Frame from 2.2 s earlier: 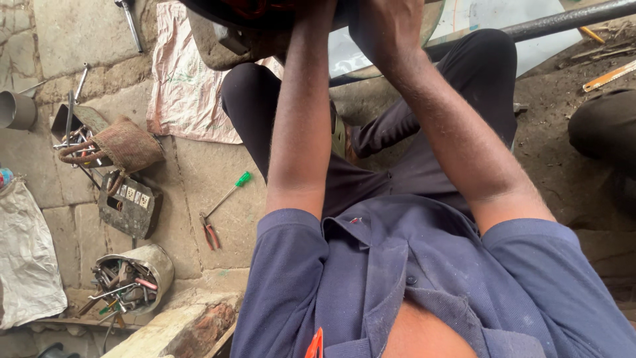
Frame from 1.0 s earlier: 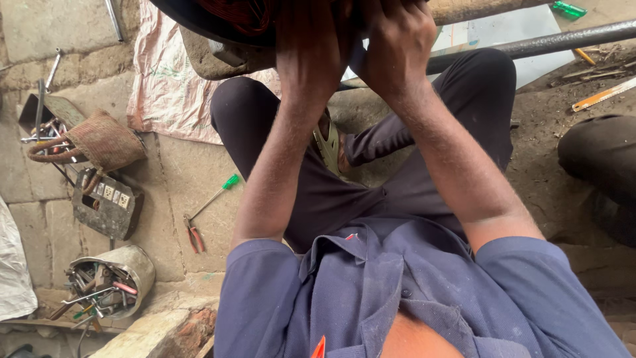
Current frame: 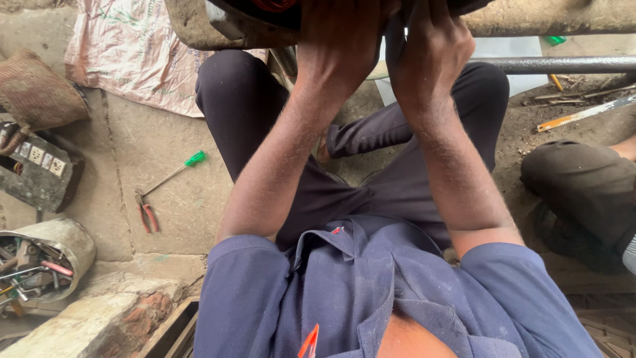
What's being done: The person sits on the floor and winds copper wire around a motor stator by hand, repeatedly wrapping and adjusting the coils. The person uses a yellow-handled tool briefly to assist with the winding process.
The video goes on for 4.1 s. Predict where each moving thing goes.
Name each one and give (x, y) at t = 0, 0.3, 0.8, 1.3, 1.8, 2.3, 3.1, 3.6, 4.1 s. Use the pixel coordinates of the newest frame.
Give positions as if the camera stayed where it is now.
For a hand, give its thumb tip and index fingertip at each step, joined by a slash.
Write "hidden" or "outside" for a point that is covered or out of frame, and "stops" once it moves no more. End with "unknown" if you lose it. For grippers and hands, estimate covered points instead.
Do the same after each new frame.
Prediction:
left hand: (387, 5)/outside (382, 6)/(375, 6) (379, 5)/(371, 8) (379, 7)/(371, 10) (373, 9)/(370, 15) (382, 11)/(369, 18) (385, 15)/(374, 15) stops

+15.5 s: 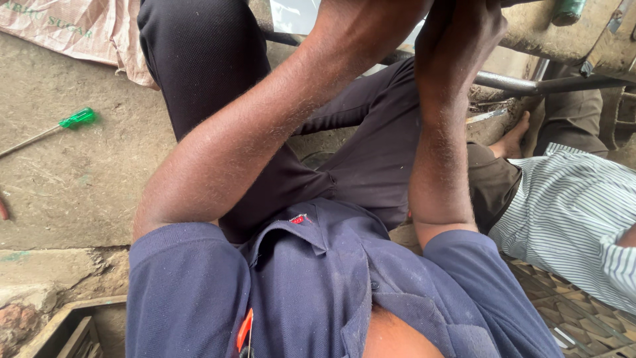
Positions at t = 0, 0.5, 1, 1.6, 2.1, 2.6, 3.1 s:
right hand: outside outside (488, 10)/outside outside (469, 1)/outside outside outside

